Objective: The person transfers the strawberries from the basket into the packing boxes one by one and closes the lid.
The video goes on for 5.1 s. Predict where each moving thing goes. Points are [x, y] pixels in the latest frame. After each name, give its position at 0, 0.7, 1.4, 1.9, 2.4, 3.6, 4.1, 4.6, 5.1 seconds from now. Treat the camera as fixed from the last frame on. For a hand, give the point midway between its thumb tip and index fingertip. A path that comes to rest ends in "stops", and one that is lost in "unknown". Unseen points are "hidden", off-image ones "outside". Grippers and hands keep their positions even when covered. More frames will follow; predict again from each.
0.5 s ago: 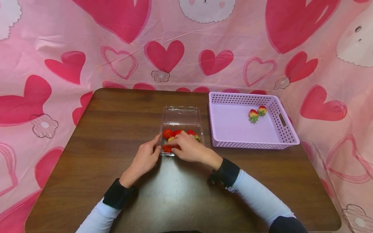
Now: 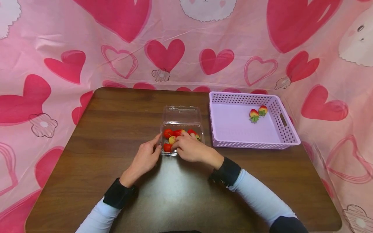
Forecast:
red and yellow strawberry with green leaves: [254, 115] [254, 115] [254, 115] [254, 115] hidden [251, 114] [249, 120] [247, 121] [246, 123]
right hand: [172, 152] [176, 145] [207, 120] [230, 115] [249, 115] [253, 114] [251, 120] [249, 121] [249, 123]

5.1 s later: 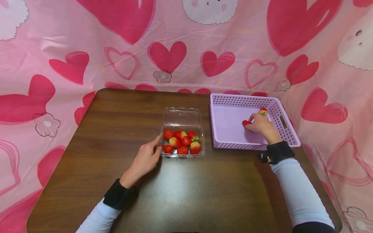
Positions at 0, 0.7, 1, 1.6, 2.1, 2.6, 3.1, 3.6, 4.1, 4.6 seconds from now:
red and yellow strawberry with green leaves: [247, 124] [244, 127] [242, 127] [239, 128] [237, 127] [233, 127] [230, 126] [227, 126] [224, 126] [220, 128]
right hand: [249, 125] [247, 128] [244, 127] [241, 129] [237, 127] [233, 128] [232, 127] [229, 127] [226, 127] [222, 129]

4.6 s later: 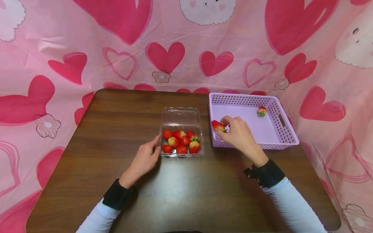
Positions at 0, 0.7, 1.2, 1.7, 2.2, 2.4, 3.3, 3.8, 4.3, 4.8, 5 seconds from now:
red and yellow strawberry with green leaves: [218, 127] [209, 131] [197, 139] [191, 143] [184, 146] [181, 147] [175, 144] stops
right hand: [220, 128] [210, 133] [198, 141] [191, 146] [183, 149] [180, 148] [176, 147] [177, 145] [192, 135] [224, 118] [231, 115]

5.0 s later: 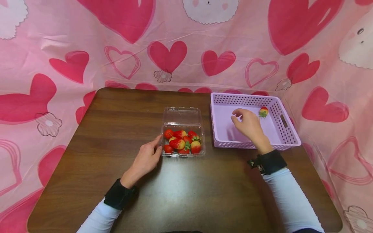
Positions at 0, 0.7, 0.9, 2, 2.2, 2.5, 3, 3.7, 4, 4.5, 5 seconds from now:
red and yellow strawberry with green leaves: [263, 112] hidden hidden hidden [262, 114] [262, 118] [262, 120] [260, 124] [260, 124] [260, 126] [255, 127]
right hand: [233, 115] [257, 110] [259, 111] unknown

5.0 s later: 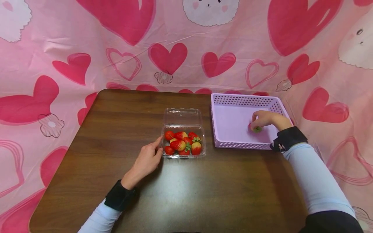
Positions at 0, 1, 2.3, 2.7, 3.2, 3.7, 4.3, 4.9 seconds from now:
red and yellow strawberry with green leaves: [255, 127] [241, 128] [232, 129] [229, 129] [221, 131] [209, 134] [196, 137] [191, 136]
right hand: [254, 126] [241, 127] [232, 129] [229, 129] [221, 132] [208, 134] [195, 138] [189, 137]

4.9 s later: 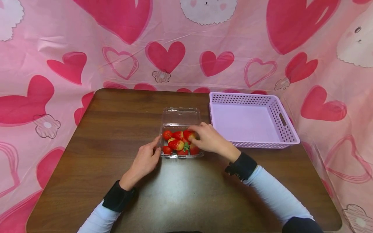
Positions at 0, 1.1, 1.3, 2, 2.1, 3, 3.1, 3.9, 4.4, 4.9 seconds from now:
clear plastic clamshell box: [182, 133] [178, 134] [178, 134] [177, 131] [177, 130] [174, 139] [174, 139] [175, 139] stops
left hand: [160, 143] [155, 129] [157, 126] [156, 128] [156, 127] [153, 128] [154, 129] [151, 140] [154, 140] [155, 141]
right hand: [188, 136] [200, 126] [199, 126] [197, 125] [196, 126] [196, 130] [195, 131] [197, 144] [198, 142] [198, 142]

